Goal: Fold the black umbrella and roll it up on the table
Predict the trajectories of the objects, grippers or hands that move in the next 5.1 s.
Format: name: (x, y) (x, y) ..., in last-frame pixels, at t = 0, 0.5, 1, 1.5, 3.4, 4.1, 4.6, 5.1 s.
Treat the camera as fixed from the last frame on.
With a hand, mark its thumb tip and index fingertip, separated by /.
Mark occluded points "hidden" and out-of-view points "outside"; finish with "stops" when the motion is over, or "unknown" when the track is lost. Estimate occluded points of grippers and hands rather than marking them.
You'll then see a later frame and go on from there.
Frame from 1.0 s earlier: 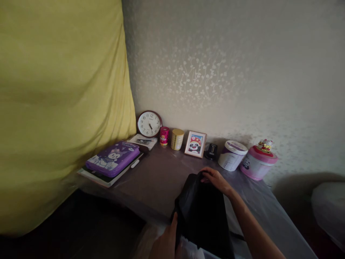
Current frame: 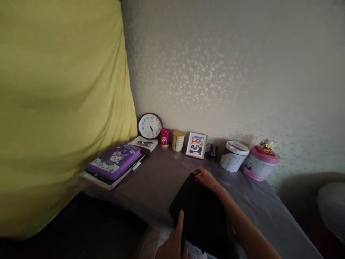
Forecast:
black umbrella: (201, 214) (203, 216) (202, 217) (202, 217) (204, 221) (205, 217) (201, 216) (199, 217)
left hand: (179, 249)/(180, 213) (191, 228)/(196, 214) (189, 227)/(188, 208) (185, 229)/(182, 210) unknown
right hand: (198, 176)/(194, 173) (193, 193)/(189, 193) (187, 193)/(183, 191) (195, 177)/(194, 180) (192, 187)/(187, 186) (204, 178)/(201, 177) (194, 177)/(194, 179) (194, 179)/(193, 181)

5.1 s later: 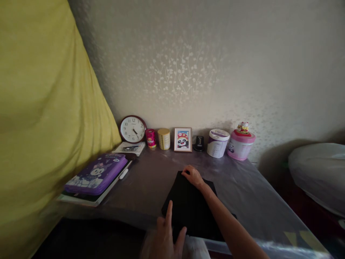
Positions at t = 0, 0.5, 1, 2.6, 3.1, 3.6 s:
right hand: (183, 173)/(183, 174) (185, 179)/(182, 179) (182, 174)/(180, 173) (206, 191)/(204, 182) (179, 182)/(183, 171) (177, 184)/(182, 172)

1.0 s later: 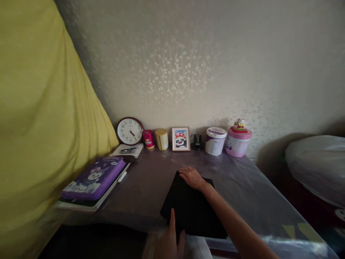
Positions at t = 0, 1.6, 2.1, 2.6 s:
right hand: (181, 174)/(179, 173) (204, 189)/(202, 181) (177, 182)/(182, 171) (176, 184)/(180, 172)

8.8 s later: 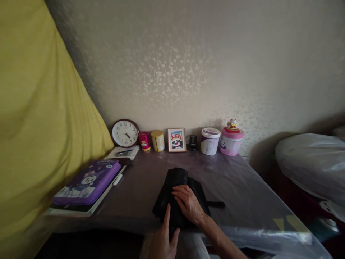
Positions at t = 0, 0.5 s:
right hand: (176, 197)/(171, 194) (179, 173)/(176, 169)

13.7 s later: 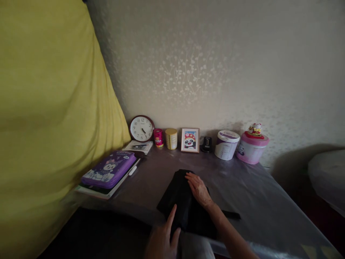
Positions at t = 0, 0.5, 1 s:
right hand: (189, 181)/(184, 177) (189, 181)/(184, 178) (213, 188)/(210, 186)

